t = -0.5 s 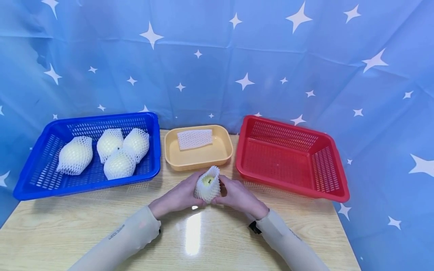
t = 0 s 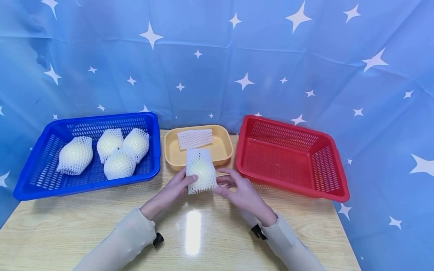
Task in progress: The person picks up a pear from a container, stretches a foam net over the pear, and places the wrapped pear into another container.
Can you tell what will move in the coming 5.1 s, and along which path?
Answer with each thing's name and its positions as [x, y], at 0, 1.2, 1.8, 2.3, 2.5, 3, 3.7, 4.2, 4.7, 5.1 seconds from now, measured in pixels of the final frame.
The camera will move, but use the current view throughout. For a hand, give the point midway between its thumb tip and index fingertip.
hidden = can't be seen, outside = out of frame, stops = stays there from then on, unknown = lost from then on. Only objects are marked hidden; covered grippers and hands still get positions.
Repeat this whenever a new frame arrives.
pear wrapped in white foam net: [201, 173] [203, 168] [205, 171] [207, 170] [209, 168] [209, 165] [207, 166] [200, 168] [195, 165] [188, 162]
left hand: [203, 171] [204, 167] [207, 161] [206, 163] [209, 171] [209, 176] [192, 155] [194, 156] [195, 156] [189, 155]
right hand: [221, 180] [222, 185] [218, 167] [219, 162] [221, 160] [219, 157] [218, 159] [215, 159] [209, 175] [206, 179]

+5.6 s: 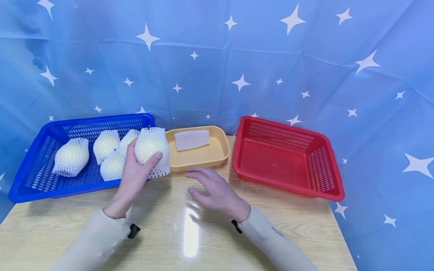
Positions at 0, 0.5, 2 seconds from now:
pear wrapped in white foam net: [152, 151] [112, 143] hidden
left hand: [155, 144] [114, 137] unknown
right hand: [192, 182] [166, 184] unknown

